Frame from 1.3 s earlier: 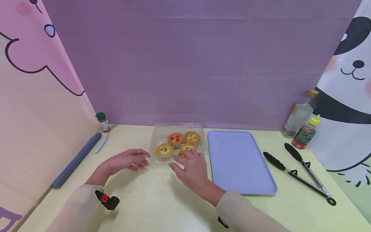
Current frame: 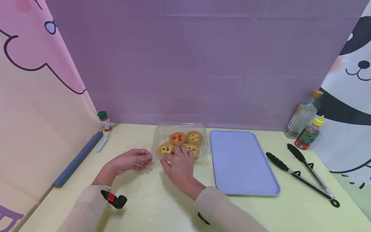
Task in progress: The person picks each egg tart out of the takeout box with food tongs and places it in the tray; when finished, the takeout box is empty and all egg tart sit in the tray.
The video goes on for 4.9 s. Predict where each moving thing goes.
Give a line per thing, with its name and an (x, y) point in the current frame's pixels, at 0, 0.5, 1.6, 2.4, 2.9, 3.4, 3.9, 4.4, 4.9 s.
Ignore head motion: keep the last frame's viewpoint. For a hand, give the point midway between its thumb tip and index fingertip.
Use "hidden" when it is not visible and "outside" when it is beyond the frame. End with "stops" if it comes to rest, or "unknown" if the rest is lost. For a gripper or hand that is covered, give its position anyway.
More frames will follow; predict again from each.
clear plastic hinged takeout box: (180, 143) (179, 142) (178, 139) (179, 139) (179, 139) (179, 138) (180, 135) (180, 131) (180, 130)
right hand: (157, 156) (158, 155) (157, 139) (164, 113) (162, 123) (161, 126) (164, 109) (183, 105) (200, 110)

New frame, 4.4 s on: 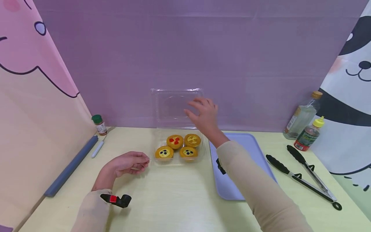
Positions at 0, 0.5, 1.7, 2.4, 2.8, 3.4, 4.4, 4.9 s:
right hand: (181, 107) (199, 113) (196, 118) (200, 118) (207, 117) (241, 132) (299, 167) (299, 170)

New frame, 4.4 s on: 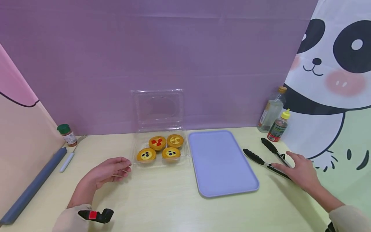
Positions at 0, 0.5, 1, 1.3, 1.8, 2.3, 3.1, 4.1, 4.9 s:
black-tipped metal food tongs: (278, 163) (279, 163) (278, 162) (278, 162) (277, 161) (275, 160) (259, 141) (219, 143) (193, 142)
right hand: (272, 157) (272, 160) (270, 160) (270, 159) (269, 159) (267, 157) (252, 139) (212, 140) (187, 141)

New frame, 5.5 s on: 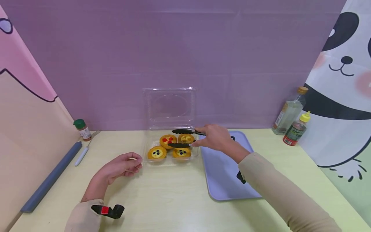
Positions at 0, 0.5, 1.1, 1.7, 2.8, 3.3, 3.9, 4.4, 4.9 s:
black-tipped metal food tongs: (197, 139) (195, 138) (193, 138) (191, 137) (191, 138) (192, 136) (200, 134) (217, 136) (236, 142)
egg tart with red fruit topping: (168, 141) (168, 141) (168, 141) (168, 141) (168, 140) (168, 137) (174, 131) (191, 132) (211, 136)
right hand: (187, 136) (184, 136) (182, 136) (179, 135) (180, 136) (181, 134) (192, 132) (209, 134) (228, 139)

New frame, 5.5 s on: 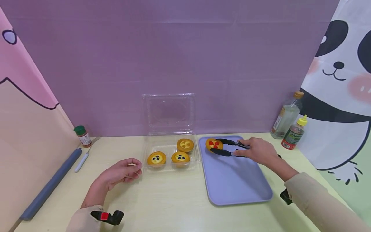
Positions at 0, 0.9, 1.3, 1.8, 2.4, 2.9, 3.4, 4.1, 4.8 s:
black-tipped metal food tongs: (238, 149) (236, 148) (235, 148) (234, 149) (235, 148) (236, 148) (236, 141) (215, 140) (196, 146)
right hand: (229, 146) (228, 145) (227, 145) (226, 145) (226, 145) (227, 144) (229, 138) (208, 137) (186, 143)

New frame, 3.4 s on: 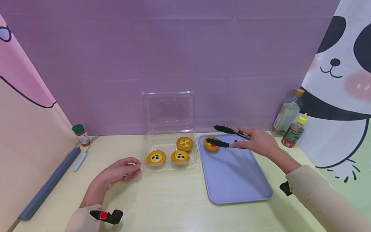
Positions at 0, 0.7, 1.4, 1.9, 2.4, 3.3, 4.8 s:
black-tipped metal food tongs: (236, 139) (215, 138) (196, 144) (186, 148) (184, 148) (180, 151) (183, 148)
egg tart with blueberry topping: (156, 157) (156, 157) (156, 157) (156, 157) (156, 157) (156, 154) (159, 149)
right hand: (228, 136) (208, 135) (186, 142) (176, 146) (173, 146) (168, 148) (173, 145)

